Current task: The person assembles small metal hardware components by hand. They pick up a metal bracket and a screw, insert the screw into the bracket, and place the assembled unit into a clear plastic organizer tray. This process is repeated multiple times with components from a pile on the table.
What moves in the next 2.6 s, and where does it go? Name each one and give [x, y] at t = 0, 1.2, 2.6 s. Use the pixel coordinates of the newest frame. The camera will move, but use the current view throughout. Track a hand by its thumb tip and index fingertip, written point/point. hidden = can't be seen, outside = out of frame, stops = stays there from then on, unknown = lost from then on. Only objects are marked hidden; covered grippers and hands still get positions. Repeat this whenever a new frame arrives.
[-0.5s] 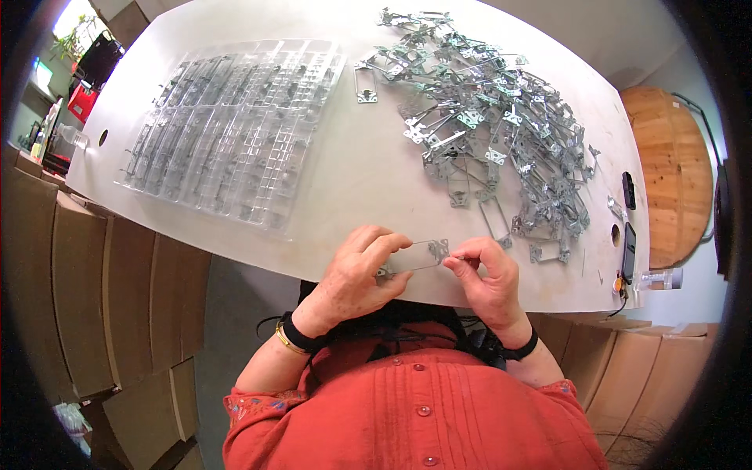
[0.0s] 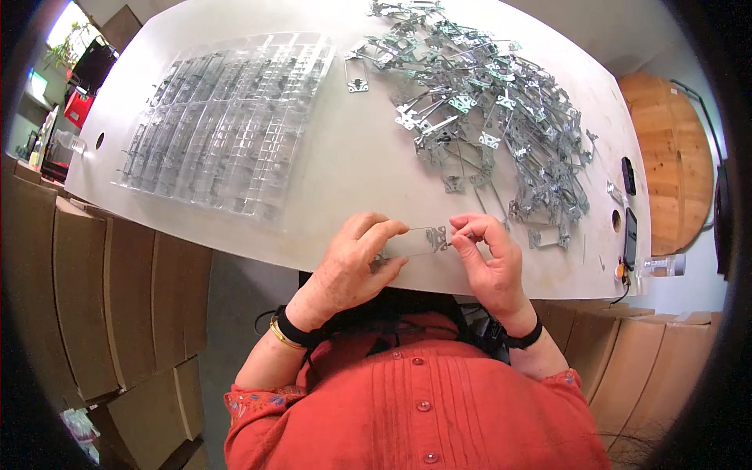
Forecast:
rectangular metal bracket: [412, 243] [407, 231] [411, 219]
left hand: [399, 260]/[404, 228] [404, 236]/[382, 230] [402, 238]/[398, 225]
right hand: [455, 238]/[462, 232] [431, 261]/[437, 257] [445, 253]/[449, 244]

